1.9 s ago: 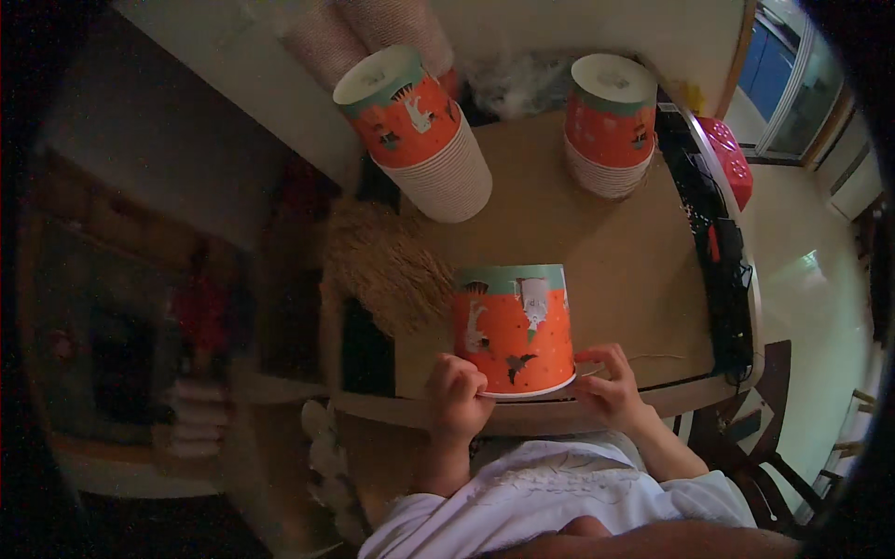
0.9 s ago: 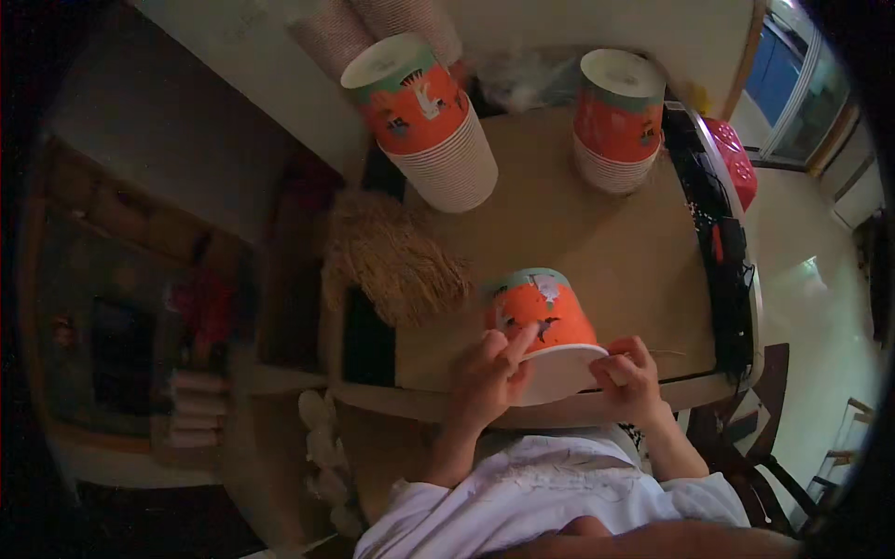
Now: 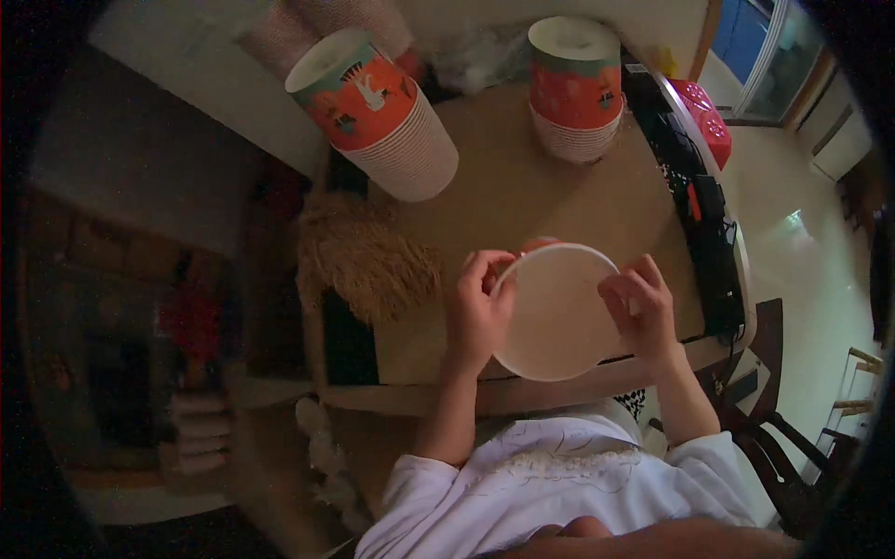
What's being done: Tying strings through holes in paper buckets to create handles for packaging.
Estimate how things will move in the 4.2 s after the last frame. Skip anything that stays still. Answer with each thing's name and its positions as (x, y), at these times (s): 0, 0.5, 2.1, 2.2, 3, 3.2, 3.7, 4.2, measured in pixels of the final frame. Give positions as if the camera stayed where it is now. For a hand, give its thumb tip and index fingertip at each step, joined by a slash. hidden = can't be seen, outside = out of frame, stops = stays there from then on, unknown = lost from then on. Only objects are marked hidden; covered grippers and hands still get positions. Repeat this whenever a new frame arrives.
orange paper bucket with white inside: (557, 309) (570, 301) (569, 312) (569, 312) (569, 313) (571, 312) (586, 292) (577, 310)
piece of tan string: (663, 318) (657, 315) (643, 304) (643, 304) (641, 304) (643, 300) (524, 321) (530, 248)
left hand: (514, 274)/(510, 263) (505, 288)/(500, 267) (491, 307)/(499, 286) (492, 308)/(500, 288) (495, 307)/(499, 293) (493, 300)/(495, 294) (502, 281)/(511, 284) (523, 245)/(523, 245)
right hand: (609, 296)/(612, 286) (562, 288)/(562, 293) (520, 299)/(522, 294) (519, 301)/(521, 295) (515, 300)/(516, 296) (521, 300)/(524, 290) (476, 399)/(466, 383) (542, 252)/(547, 252)

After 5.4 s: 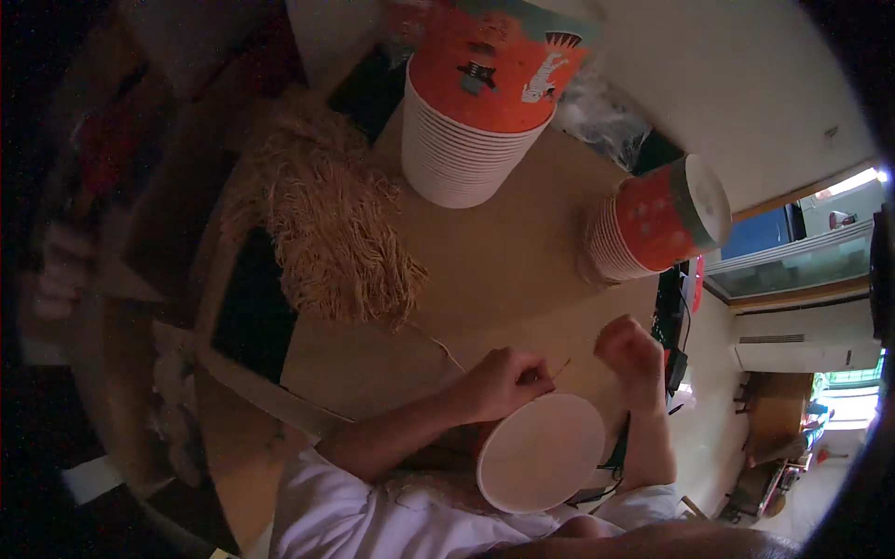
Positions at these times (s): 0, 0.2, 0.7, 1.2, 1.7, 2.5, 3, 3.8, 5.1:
left hand: (548, 387)/(541, 386) (546, 388)/(538, 385) (547, 389)/(536, 384) (523, 396)/(521, 385) (531, 386)/(532, 373) (533, 389)/(531, 374) (532, 387)/(532, 374) (536, 385)/(536, 376) (539, 383)/(535, 377)
right hand: (593, 358)/(597, 347) (567, 373)/(566, 354) (568, 367)/(573, 367) (553, 362)/(553, 360) (550, 370)/(548, 366) (546, 376)/(539, 365) (547, 377)/(543, 371) (549, 372)/(548, 376) (556, 367)/(555, 365)

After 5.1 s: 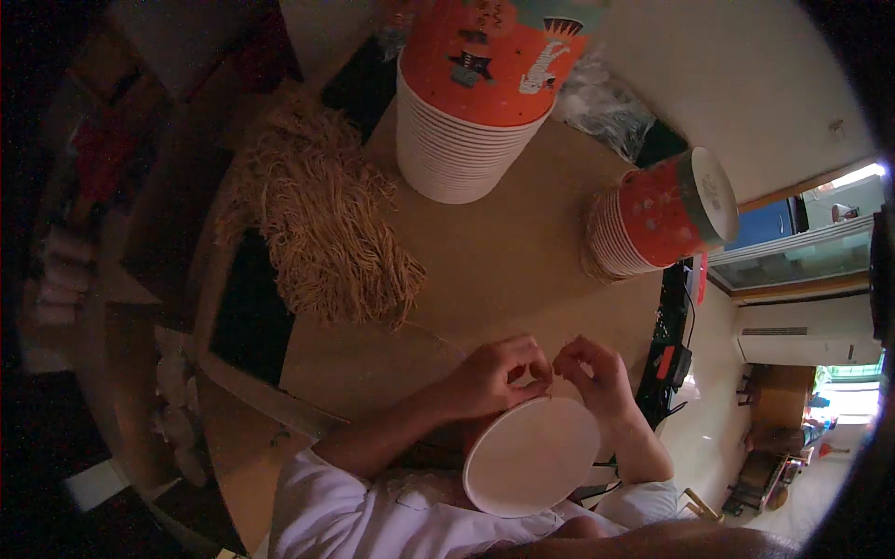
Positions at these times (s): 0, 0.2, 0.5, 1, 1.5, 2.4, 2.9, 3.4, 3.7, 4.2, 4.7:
left hand: (543, 384)/(539, 378) (542, 378)/(541, 382) (539, 375)/(543, 379) (550, 372)/(550, 386) (542, 374)/(548, 378) (538, 374)/(542, 362) (530, 369)/(529, 360) (524, 369)/(525, 358) (540, 393)/(549, 371) (534, 379)/(538, 374) (529, 368)/(537, 352)
right hand: (561, 366)/(560, 364) (563, 377)/(563, 374) (566, 387)/(567, 385) (566, 388)/(570, 386) (562, 396)/(562, 384) (556, 379)/(558, 374) (554, 380)/(557, 373) (548, 388)/(560, 371) (547, 388)/(566, 371) (544, 391)/(562, 373) (547, 378)/(551, 376)

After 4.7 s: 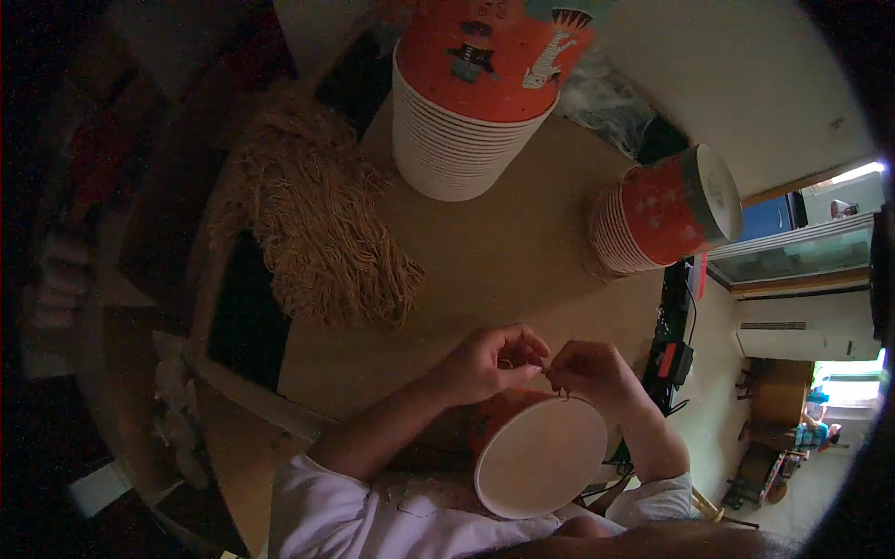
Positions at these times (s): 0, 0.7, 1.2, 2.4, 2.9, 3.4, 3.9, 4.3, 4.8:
left hand: (533, 370)/(541, 354) (539, 371)/(546, 357) (542, 359)/(540, 358) (544, 354)/(544, 356) (539, 360)/(540, 356) (544, 354)/(542, 354) (545, 356)/(540, 356) (523, 344)/(518, 345) (549, 392)/(550, 386)
right hand: (550, 379)/(555, 377) (557, 374)/(552, 375) (557, 378)/(552, 378) (552, 366)/(557, 354) (555, 369)/(560, 360) (554, 363)/(561, 357) (560, 378)/(567, 374) (570, 407)/(574, 401) (569, 404)/(570, 394)

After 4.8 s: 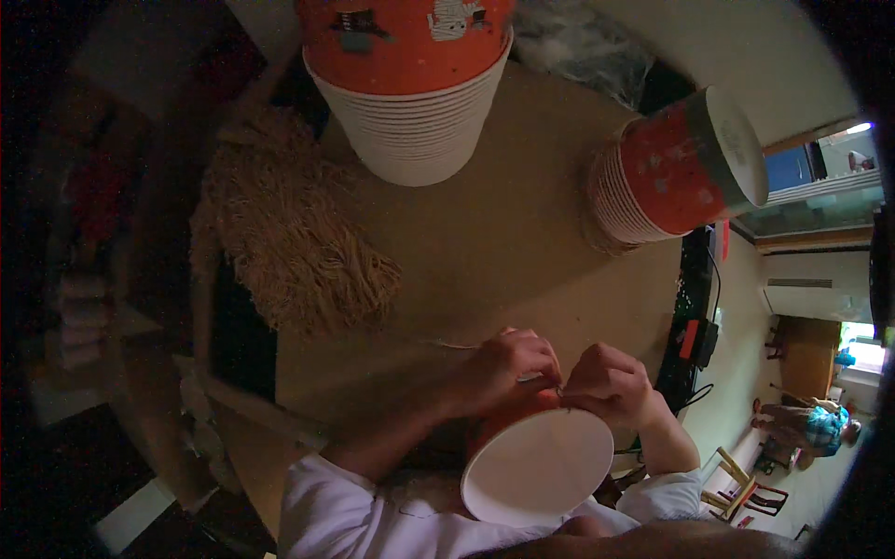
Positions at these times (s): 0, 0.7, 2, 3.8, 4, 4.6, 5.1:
orange paper bucket with white inside: (536, 456) (547, 451) (553, 420) (553, 420) (553, 420) (553, 420) (549, 430)
piece of tan string: (558, 377) (566, 382) (592, 471) (567, 453) (577, 462) (677, 437) hidden
left hand: (549, 390)/(551, 383) (542, 367)/(539, 365) (569, 460)/(569, 463) (547, 437)/(547, 447) (548, 447)/(545, 455) (496, 405)/(475, 397) (503, 409)/(508, 404)
right hand: (569, 407)/(569, 396) (586, 402)/(586, 391) (615, 435)/(600, 434) (564, 428)/(556, 425) (587, 441)/(579, 436) (662, 438)/(663, 435) (594, 396)/(606, 393)

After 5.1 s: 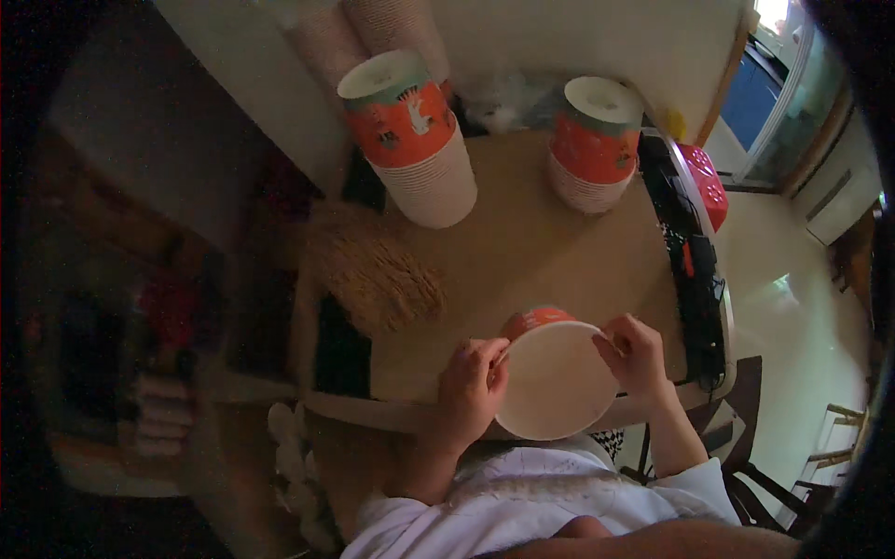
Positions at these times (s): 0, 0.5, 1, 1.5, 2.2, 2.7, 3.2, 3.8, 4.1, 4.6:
orange paper bucket with white inside: (554, 373) (517, 340) (533, 346) (565, 350) (487, 360) (487, 360) (487, 360) (545, 355) stops
piece of tan string: hidden hidden hidden (611, 403) (586, 353) (567, 318) (566, 306) (549, 315) stops
left hand: (505, 364)/(500, 349) (508, 377)/(499, 373) (518, 374)/(524, 347) (527, 311)/(523, 298) (604, 382)/(609, 366) (542, 324)/(539, 318) (512, 278)/(520, 272) (532, 307)/(548, 296) stops
right hand: (598, 340)/(606, 331) (571, 376)/(587, 371) (593, 361)/(600, 360) (642, 305)/(642, 291) (555, 331)/(534, 286) (555, 334)/(536, 305) (561, 306)/(564, 311) (558, 311)/(550, 312) stops

